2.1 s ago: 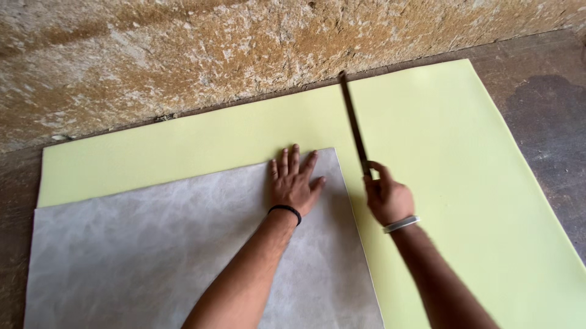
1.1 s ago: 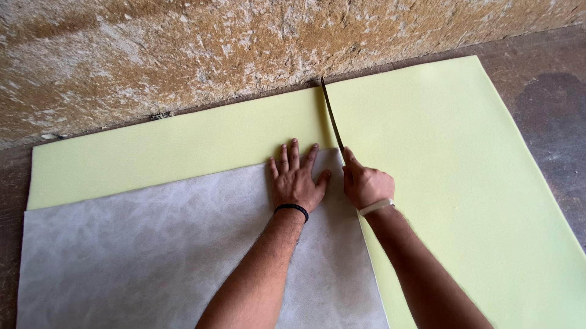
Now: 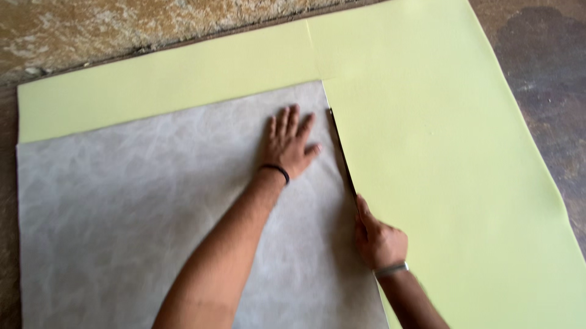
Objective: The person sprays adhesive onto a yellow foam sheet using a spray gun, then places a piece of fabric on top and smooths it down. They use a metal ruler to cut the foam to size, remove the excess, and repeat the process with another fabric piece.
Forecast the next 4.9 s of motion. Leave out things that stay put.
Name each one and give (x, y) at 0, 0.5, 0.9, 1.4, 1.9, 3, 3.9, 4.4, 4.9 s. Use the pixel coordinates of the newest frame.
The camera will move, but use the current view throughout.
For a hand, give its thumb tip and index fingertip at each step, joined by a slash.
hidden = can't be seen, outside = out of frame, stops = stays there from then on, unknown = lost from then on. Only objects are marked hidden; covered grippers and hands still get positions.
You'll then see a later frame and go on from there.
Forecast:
metal ruler: (344, 157) (365, 254) outside outside (434, 307) (201, 197) (162, 254) stops
narrow yellow foam strip: (169, 80) (169, 80) (169, 80) (169, 80) (169, 80) (169, 80) (227, 60) (395, 111) outside
wide yellow foam offcut: (449, 160) (449, 160) (449, 160) (449, 160) (449, 160) (449, 160) (449, 160) (449, 160) (487, 256)
left hand: (322, 144)/(311, 110) outside/(339, 294) outside outside outside/(291, 299) (335, 225)/(288, 188) (335, 225)/(281, 183) unknown
right hand: (358, 219)/(356, 197) (377, 299)/(377, 277) outside outside outside (279, 187)/(273, 177) (317, 44)/(323, 39) (471, 170)/(489, 172) outside

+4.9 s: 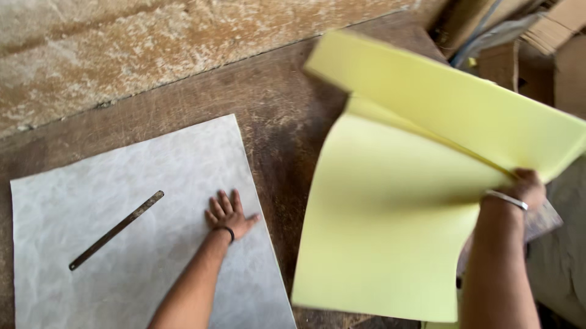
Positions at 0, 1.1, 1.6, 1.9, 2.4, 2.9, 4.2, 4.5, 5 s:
grey fabric piece with dark backing: (142, 251) (142, 251) (142, 251) (142, 251) (142, 251) (142, 251) (166, 242) (159, 239) (159, 235)
narrow yellow foam strip: (453, 102) outside outside hidden hidden hidden hidden hidden hidden
wide yellow foam offcut: (389, 210) outside outside outside outside hidden hidden hidden hidden
left hand: (259, 213)/(232, 187) outside/(295, 287) outside/(288, 319) outside outside outside (5, 311)/(8, 322) (1, 320)/outside (85, 274)/(57, 258)
right hand: (520, 167)/(522, 167) outside outside outside outside (235, 291)/(243, 276) (249, 214)/(260, 207) (227, 219)/(237, 202) (125, 239)/(137, 207)

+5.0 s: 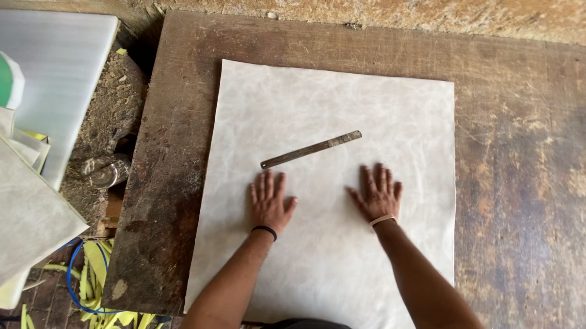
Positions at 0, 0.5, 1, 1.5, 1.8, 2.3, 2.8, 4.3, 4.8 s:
metal ruler: (311, 150) (311, 150) (327, 150) (381, 202) (454, 227) (543, 252) stops
grey fabric piece with dark backing: (330, 187) (330, 187) (330, 187) (330, 187) (330, 187) (330, 187) (330, 187) (389, 208) (413, 195)
left hand: (296, 197)/(280, 171) (289, 182)/(271, 158) (284, 176)/(283, 158) (356, 254)/(359, 241) (388, 290)/(394, 276) (356, 306)/(354, 279) (250, 276)/(238, 254) (438, 317)/(434, 288) (355, 293)/(349, 276)
right hand: (348, 187)/(367, 163) (398, 125)/(420, 110) (375, 192)/(398, 173) (368, 242)/(383, 223) (464, 264)/(462, 251) (461, 261)/(472, 242) (342, 279)/(347, 238) (456, 267)/(461, 247) (392, 263)/(390, 244)

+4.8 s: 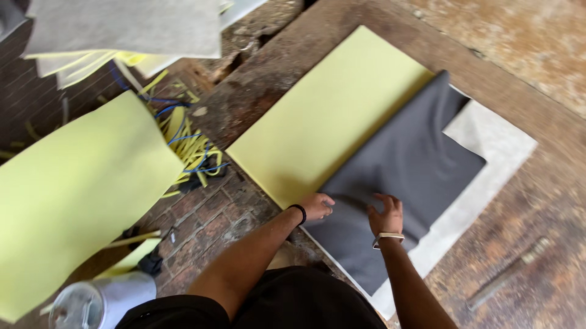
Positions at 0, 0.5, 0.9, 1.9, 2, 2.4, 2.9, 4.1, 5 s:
metal spray gun with blue hose: (241, 38) (241, 38) (241, 38) (242, 25) (244, 25) (217, 22) (151, 8) (237, 63) (398, 109)
left hand: (330, 212)/(332, 204) (274, 179)/(278, 174) (242, 152)/(243, 144) (211, 119)/(213, 117) (210, 118)/(212, 117) (211, 115)/(210, 110) (196, 109)/(181, 96) (239, 138)/(237, 136) (291, 219)/(281, 217)
right hand: (370, 207)/(378, 193) (343, 205)/(362, 181) (310, 174)/(322, 166) (243, 49)/(252, 15) (245, 46)/(254, 10) (223, 45)/(226, 4) (172, 35)/outside (215, 119)/(235, 89) (375, 135)/(380, 133)

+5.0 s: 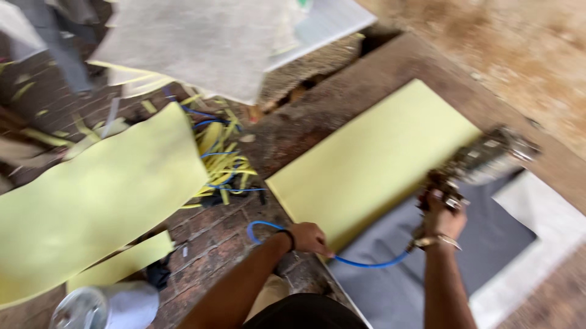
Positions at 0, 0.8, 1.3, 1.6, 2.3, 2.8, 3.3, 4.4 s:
metal spray gun with blue hose: (472, 169) (503, 161) (530, 117) (502, 86) (355, 135) (351, 188) (416, 177) (479, 153)
left hand: (331, 257)/(319, 252) (324, 248)/(312, 252) (299, 225)/(293, 231) (287, 214)/(283, 219) (261, 213)/(255, 207) (285, 230)/(282, 219) (297, 224)/(293, 217) (311, 219)/(305, 214)
right hand: (436, 188)/(442, 187) (465, 177)/(466, 182) (483, 136)/(485, 142) (459, 108)/(461, 114) (344, 165)/(346, 166) (347, 225)/(348, 226) (393, 212)/(398, 201) (446, 183)/(458, 173)

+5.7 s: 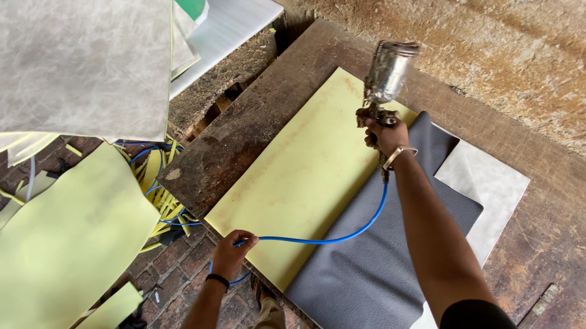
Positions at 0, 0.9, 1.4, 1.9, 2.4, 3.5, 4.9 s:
metal spray gun with blue hose: (385, 91) (412, 123) (347, 178) (325, 184) (302, 194) (332, 144) (244, 96)
left hand: (256, 240)/(252, 239) (258, 238)/(251, 237) (253, 244)/(243, 241) (233, 240)/(226, 238) (202, 224)/(198, 220) (171, 193)/(171, 191) (160, 177)/(163, 176)
right hand: (366, 121)/(369, 124) (391, 150)/(394, 153) (341, 212)/(344, 216) (320, 221)/(321, 223) (285, 227)/(291, 231) (302, 166)/(308, 171) (221, 110)/(240, 112)

